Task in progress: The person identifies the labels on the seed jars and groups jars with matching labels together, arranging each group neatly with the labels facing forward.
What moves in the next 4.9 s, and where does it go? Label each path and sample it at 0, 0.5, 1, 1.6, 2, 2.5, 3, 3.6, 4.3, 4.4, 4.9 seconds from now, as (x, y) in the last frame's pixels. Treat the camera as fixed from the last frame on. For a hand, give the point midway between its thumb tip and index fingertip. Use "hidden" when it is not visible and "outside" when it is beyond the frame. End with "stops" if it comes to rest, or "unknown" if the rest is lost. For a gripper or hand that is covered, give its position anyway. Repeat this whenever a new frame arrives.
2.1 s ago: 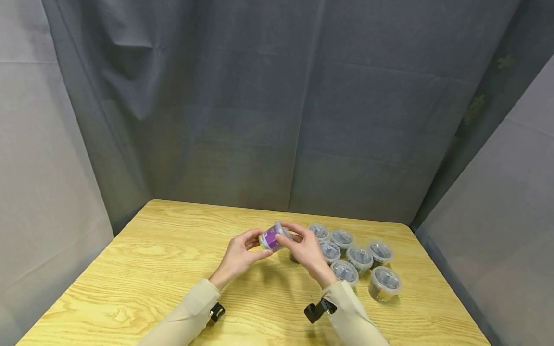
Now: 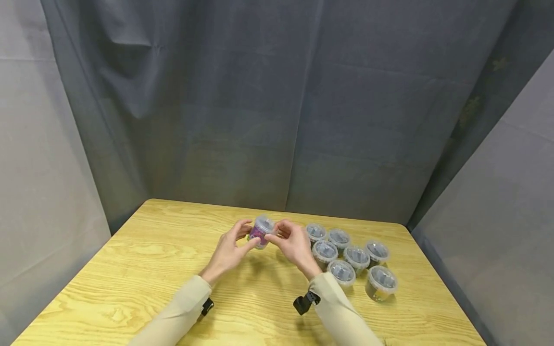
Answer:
seed jar with purple label: (261, 232) (253, 234) (235, 227) (223, 223) stops
left hand: (265, 228) (259, 233) (244, 227) (230, 225) (231, 226) (230, 226) (232, 221) (248, 217) (282, 232) (284, 236) (298, 243)
right hand: (278, 233) (266, 237) (249, 227) (241, 224) (241, 226) (242, 226) (251, 221) (267, 228) (294, 230) (296, 231) (309, 238)

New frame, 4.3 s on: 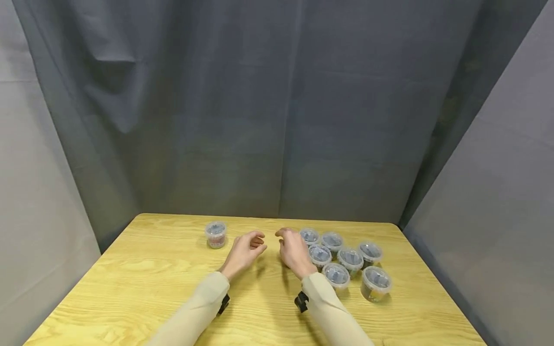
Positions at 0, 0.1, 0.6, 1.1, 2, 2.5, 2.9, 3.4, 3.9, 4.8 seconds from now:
seed jar with teal label: (291, 252) (291, 252) (291, 252) (290, 253) (281, 246) (280, 242) (278, 239) (272, 238) stops
left hand: (276, 238) (278, 241) (292, 248) (294, 254) (285, 245) (283, 233) (278, 236) (276, 238) (276, 243) (274, 243)
right hand: (288, 235) (289, 237) (303, 243) (302, 256) (292, 247) (294, 240) (296, 236) (292, 236) (288, 237) (287, 237)

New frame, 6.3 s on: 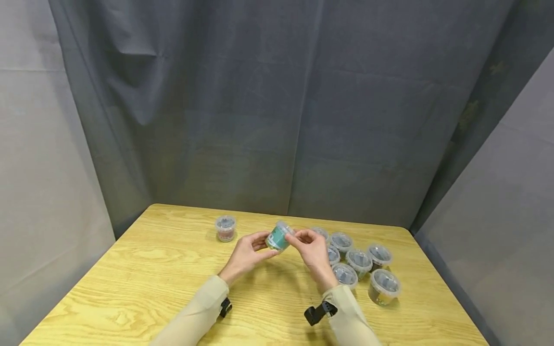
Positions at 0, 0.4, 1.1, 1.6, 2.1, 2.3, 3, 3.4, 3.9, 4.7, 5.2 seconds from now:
seed jar with teal label: (280, 236) (280, 237) (278, 236) (277, 235) (276, 233) (275, 233) (259, 242) (247, 244) (232, 246) (219, 247) (219, 248)
left hand: (283, 240) (281, 239) (281, 240) (280, 238) (280, 236) (278, 233) (266, 231) (254, 238) (238, 245) (224, 248) (222, 248)
right hand: (297, 236) (298, 235) (296, 236) (295, 231) (294, 229) (293, 231) (275, 239) (263, 242) (247, 244) (234, 246) (232, 245)

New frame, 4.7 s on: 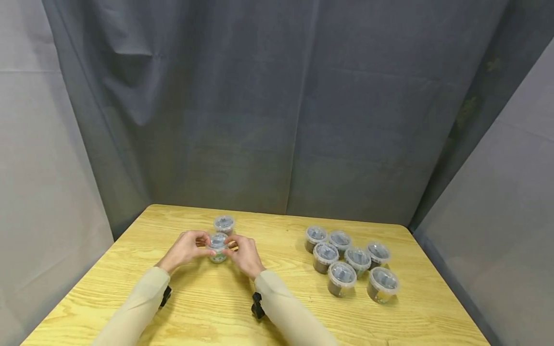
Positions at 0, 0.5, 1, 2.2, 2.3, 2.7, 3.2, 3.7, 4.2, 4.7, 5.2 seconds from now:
seed jar with orange label: (341, 279) (341, 279) (341, 279) (341, 279) (341, 279) (341, 279) (341, 279) (341, 279) (338, 280) (330, 280) (311, 262)
left hand: (222, 248) (221, 248) (222, 248) (268, 240) (272, 241) (290, 248) (312, 259) (330, 270) (337, 279) (333, 277) (319, 254)
right hand: (233, 245) (231, 245) (233, 243) (275, 242) (279, 242) (300, 242) (336, 242) (352, 258) (351, 265) (346, 263) (330, 250)

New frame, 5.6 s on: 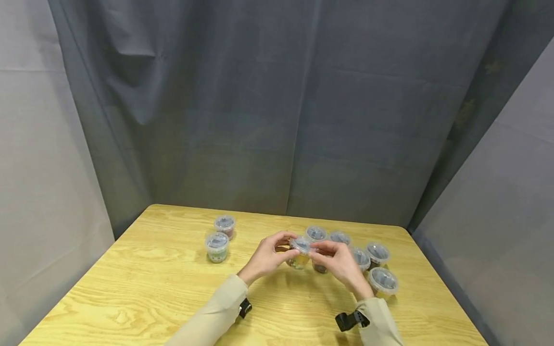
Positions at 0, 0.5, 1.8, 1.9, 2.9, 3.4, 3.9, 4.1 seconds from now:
seed jar with orange label: (299, 253) (295, 253) (287, 239) (287, 238) (283, 238) stops
left hand: (306, 243) (302, 241) (290, 241) (290, 242) (287, 241) stops
right hand: (316, 248) (313, 252) (304, 240) (304, 240) (302, 237) (300, 235) stops

